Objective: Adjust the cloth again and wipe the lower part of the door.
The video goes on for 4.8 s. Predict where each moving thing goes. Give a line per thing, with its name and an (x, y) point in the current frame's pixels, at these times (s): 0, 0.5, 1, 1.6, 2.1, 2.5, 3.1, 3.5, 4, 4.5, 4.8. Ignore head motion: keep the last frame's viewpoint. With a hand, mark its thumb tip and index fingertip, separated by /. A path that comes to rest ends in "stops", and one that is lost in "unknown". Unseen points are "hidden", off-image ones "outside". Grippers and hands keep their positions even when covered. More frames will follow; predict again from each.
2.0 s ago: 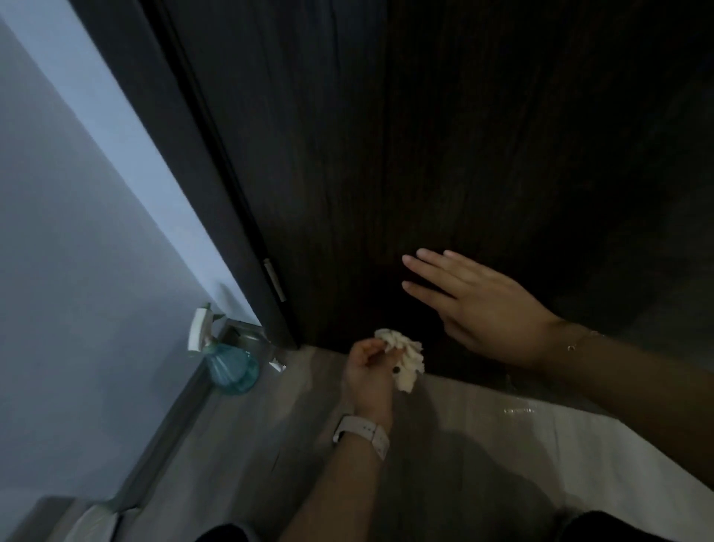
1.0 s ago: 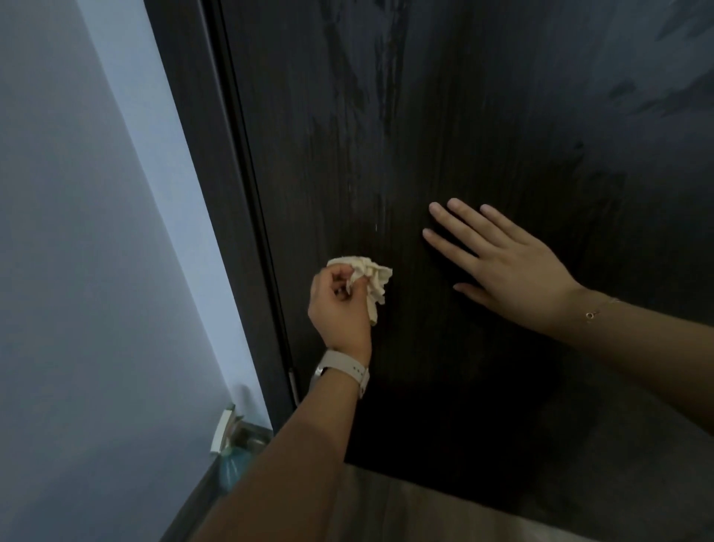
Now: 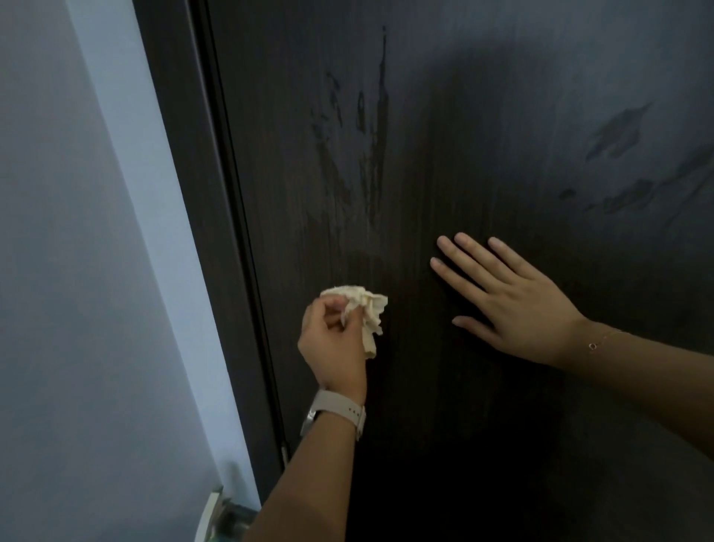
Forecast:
crumpled cream cloth: (364, 313) (361, 309) (367, 252) (371, 274) (367, 284) (370, 259) (370, 318) (378, 280) (330, 263) (376, 226) (391, 229)
left hand: (355, 310)/(349, 307) (370, 309)/(358, 304) (369, 264)/(370, 261) (368, 269)/(373, 265) (365, 268)/(361, 266) (366, 236)/(364, 240) (367, 301)/(363, 301) (371, 258)/(372, 259) (325, 247)/(319, 249) (371, 211)/(367, 207) (390, 206)/(384, 208)
right hand: (458, 313)/(442, 254) (456, 314)/(441, 253) (457, 314)/(439, 256) (459, 314)/(438, 259) (458, 314)/(437, 259) (458, 313)/(439, 258) (457, 316)/(438, 261) (459, 315)/(439, 259) (457, 314)/(438, 259) (506, 293)/(461, 246) (539, 269)/(526, 185)

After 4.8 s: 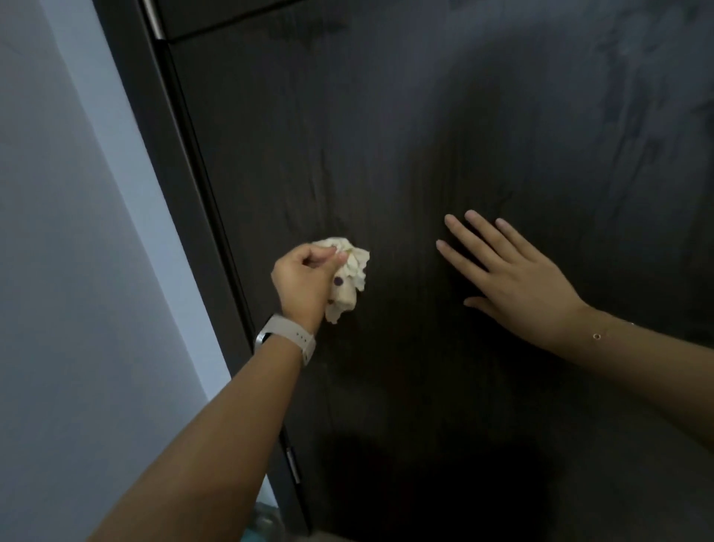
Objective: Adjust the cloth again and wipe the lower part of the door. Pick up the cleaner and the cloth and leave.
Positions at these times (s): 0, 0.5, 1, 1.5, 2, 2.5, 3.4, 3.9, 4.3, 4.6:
crumpled cream cloth: (345, 275) (362, 402) (335, 401) (369, 352) (398, 388) (451, 343) (483, 354) (334, 494) outside outside
left hand: (343, 256)/(337, 259) (358, 385)/(353, 387) (330, 390)/(326, 389) (365, 335)/(361, 337) (390, 380)/(397, 383) (441, 337)/(447, 340) (484, 357)/(486, 367) (338, 469)/(328, 453) outside outside
right hand: (471, 299)/(447, 235) (451, 376)/(415, 321) (456, 367)/(417, 321) (473, 370)/(418, 322) (510, 309)/(487, 266) (520, 323)/(487, 271) (555, 363)/(530, 309) (433, 474)/(401, 431) (274, 525)/(255, 485) outside/(238, 527)

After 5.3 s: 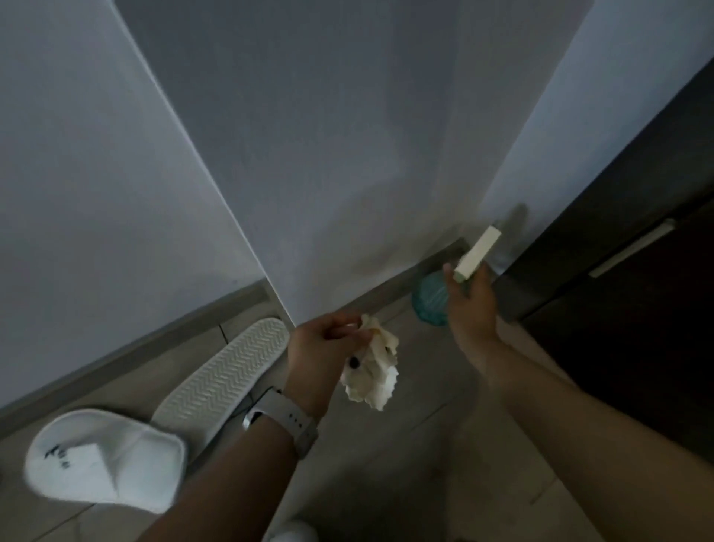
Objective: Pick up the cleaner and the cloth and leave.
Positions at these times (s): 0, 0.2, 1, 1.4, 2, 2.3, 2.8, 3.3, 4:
crumpled cream cloth: (370, 363) (360, 375) hidden outside hidden hidden hidden hidden hidden
teal spray bottle: (444, 288) (459, 326) hidden (250, 355) hidden hidden hidden hidden hidden
right hand: (444, 269)/(452, 265) (463, 303)/(467, 298) unknown

